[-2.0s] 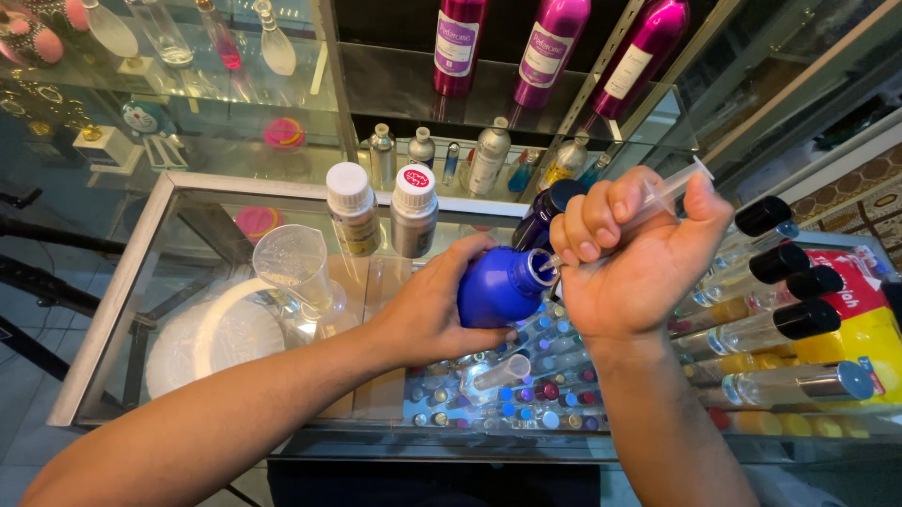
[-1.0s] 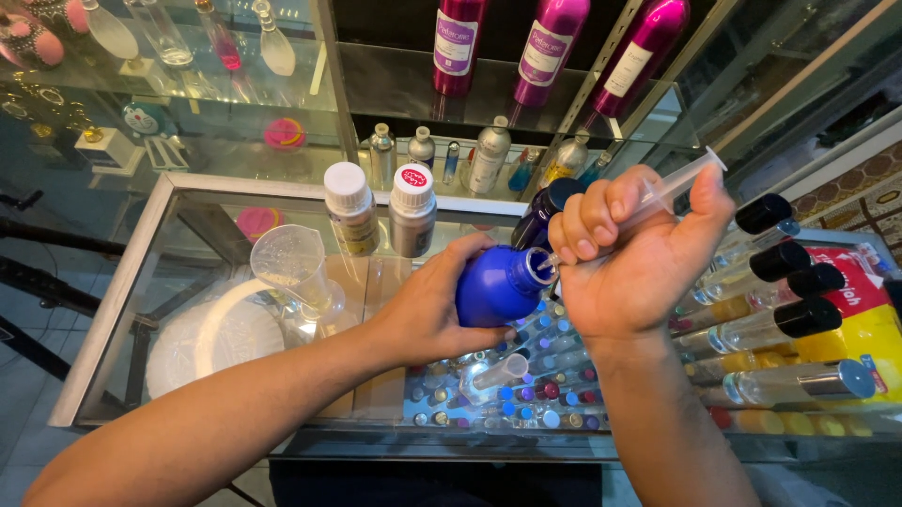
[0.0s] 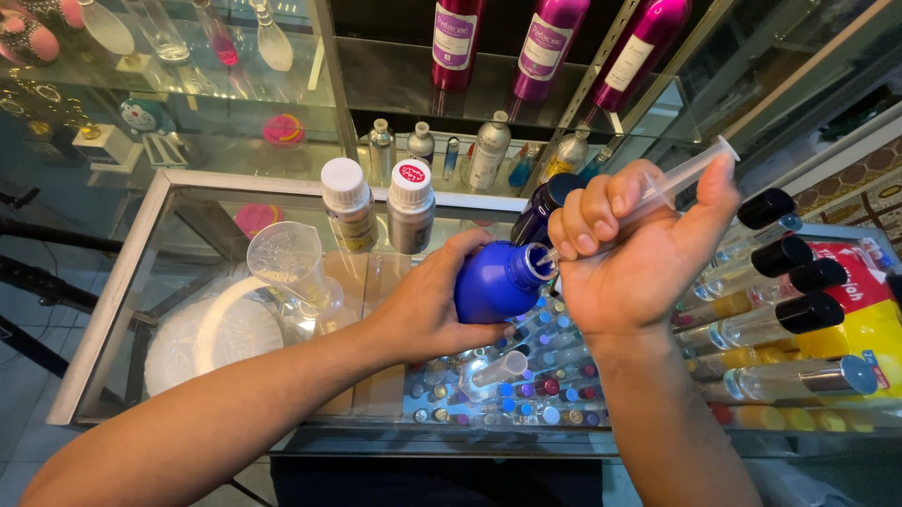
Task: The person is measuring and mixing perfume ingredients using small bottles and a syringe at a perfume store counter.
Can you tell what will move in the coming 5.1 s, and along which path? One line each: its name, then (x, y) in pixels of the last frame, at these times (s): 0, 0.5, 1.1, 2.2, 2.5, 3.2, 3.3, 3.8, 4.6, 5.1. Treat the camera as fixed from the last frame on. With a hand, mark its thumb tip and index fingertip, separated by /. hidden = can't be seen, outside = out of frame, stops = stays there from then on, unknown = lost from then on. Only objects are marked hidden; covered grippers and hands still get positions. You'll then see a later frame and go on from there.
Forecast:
blue open-neck bottle: (499, 282) (499, 282) (498, 282) (497, 280) (498, 279) (494, 275) (492, 273) (486, 259) stops
clear plastic syringe with long needle: (643, 201) (644, 202) (645, 202) (625, 182) (653, 178) (695, 185) (704, 181) (723, 183) (734, 189) (736, 184)
left hand: (507, 337)/(494, 242) (508, 336)/(495, 240) (508, 337)/(494, 241) (506, 334)/(492, 237) (505, 337)/(497, 238) (504, 334)/(496, 238) (502, 330)/(493, 238) (503, 316)/(483, 215) (504, 314)/(478, 209) (504, 415)/(512, 326)
right hand: (726, 163)/(622, 219) (730, 163)/(622, 218) (733, 162)/(624, 220) (609, 193)/(588, 184) (654, 192)/(638, 156) (697, 190)/(725, 131) (704, 186)/(771, 112) (737, 203)/(865, 147) (744, 191)/(814, 167) (749, 185)/(825, 163)

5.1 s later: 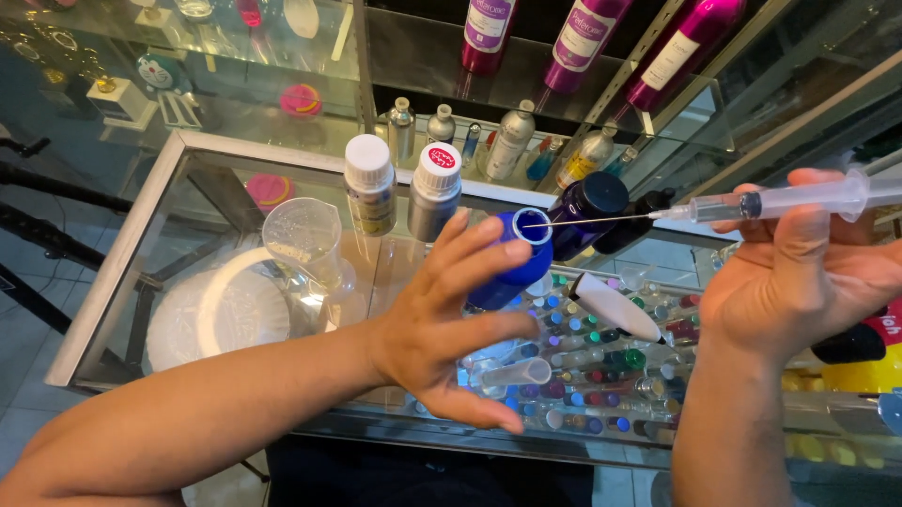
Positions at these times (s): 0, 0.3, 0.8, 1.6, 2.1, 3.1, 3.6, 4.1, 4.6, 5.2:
clear plastic syringe with long needle: (792, 201) (796, 199) (796, 195) (793, 236) (791, 237) (784, 235) stops
small clear graduated cylinder: (514, 373) (514, 373) (510, 321) (513, 325) (512, 326) (512, 322) stops
left hand: (521, 427)/(536, 332) (536, 404)/(534, 359) (535, 332)/(523, 310) (534, 356)/(495, 287) (543, 354)/(514, 304) (533, 338)/(519, 311) stops
right hand: (807, 204)/(900, 187) (809, 202)/(849, 191) (818, 199)/(872, 186) (817, 229)/(867, 195) (812, 232)/(855, 200) (812, 226)/(864, 195) (807, 225)/(878, 190) (809, 229)/(884, 193) (808, 228)/(886, 194) (809, 233)/(898, 197)

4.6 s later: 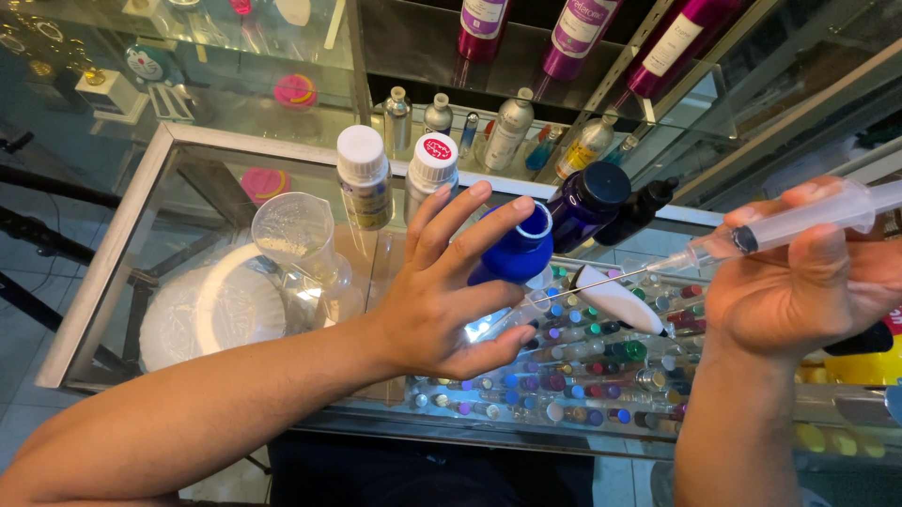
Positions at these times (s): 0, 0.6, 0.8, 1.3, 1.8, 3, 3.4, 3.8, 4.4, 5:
right hand: (818, 219)/(900, 183) (819, 224)/outside (822, 224)/outside (821, 225)/outside stops

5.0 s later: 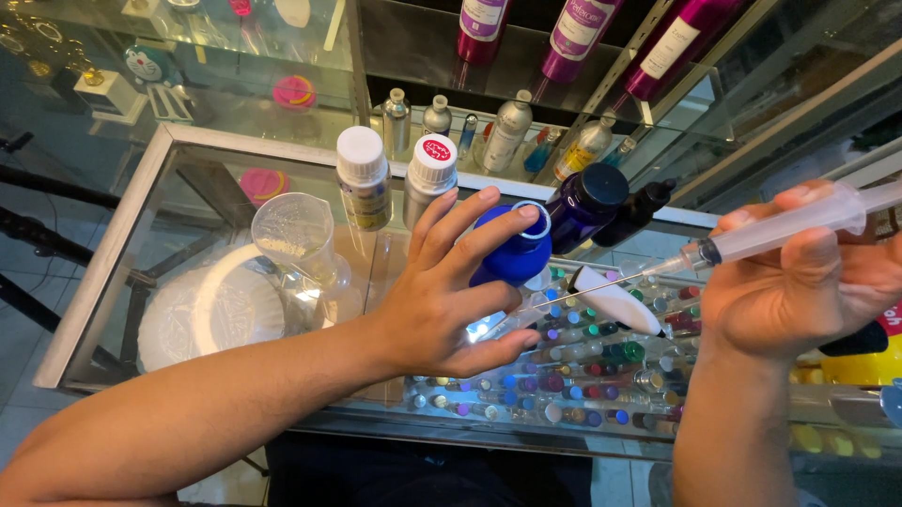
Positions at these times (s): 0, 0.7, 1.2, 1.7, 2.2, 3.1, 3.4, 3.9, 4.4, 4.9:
clear plastic syringe with long needle: (781, 230) (785, 229) (785, 229) (786, 229) (785, 230) (780, 236) (782, 238) (799, 235) (805, 234) (813, 274)
right hand: (814, 224)/outside (814, 229)/outside (815, 231)/outside (814, 231)/outside (814, 235)/outside (814, 235)/outside (820, 234)/(897, 194) (836, 231)/(875, 207) (841, 232)/(874, 207) (767, 310)/(787, 263)

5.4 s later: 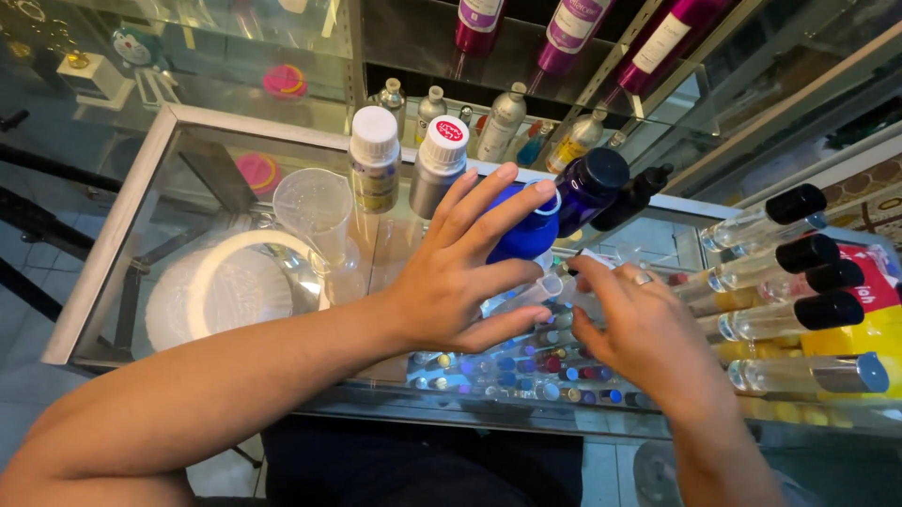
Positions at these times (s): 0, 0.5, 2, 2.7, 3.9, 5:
small clear graduated cylinder: (527, 297) (527, 298) (543, 301) (550, 299) (558, 287) (575, 298)
clear conical measuring cup: (318, 221) (318, 221) (333, 230) (450, 299) (492, 311) (503, 319)
left hand: (551, 313)/(535, 281) (547, 313)/(536, 281) (378, 257)/(331, 201) (474, 330)/(463, 268) (500, 350)/(484, 283) (500, 355)/(490, 293)
right hand: (579, 315)/(573, 265) (567, 317)/(575, 278) (523, 315)/(539, 311) (535, 311)/(544, 305) (545, 330)/(575, 299) (576, 309)/(595, 295)

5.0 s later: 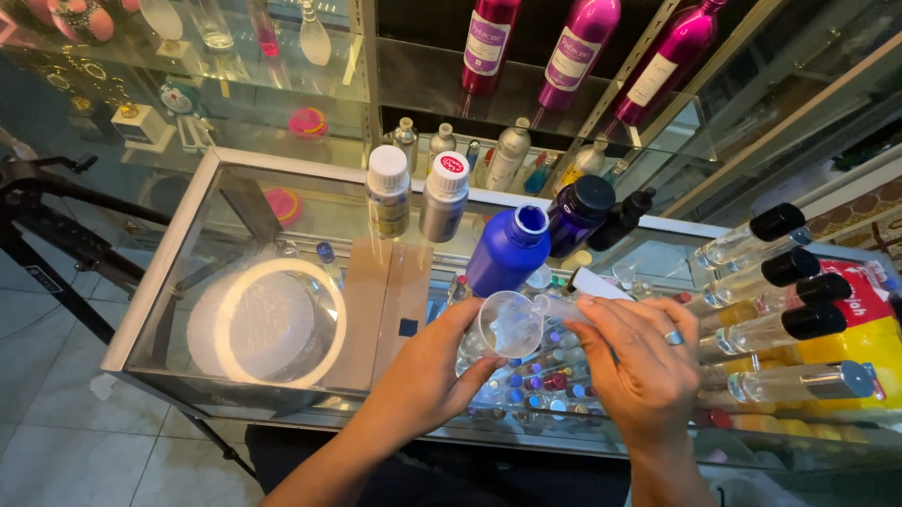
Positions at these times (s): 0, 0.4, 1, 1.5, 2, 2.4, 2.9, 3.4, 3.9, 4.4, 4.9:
right hand: (568, 318)/(583, 305) (579, 315)/(587, 309) (587, 307)/(586, 302) (594, 309)/(591, 305) (596, 308)/(592, 302) stops

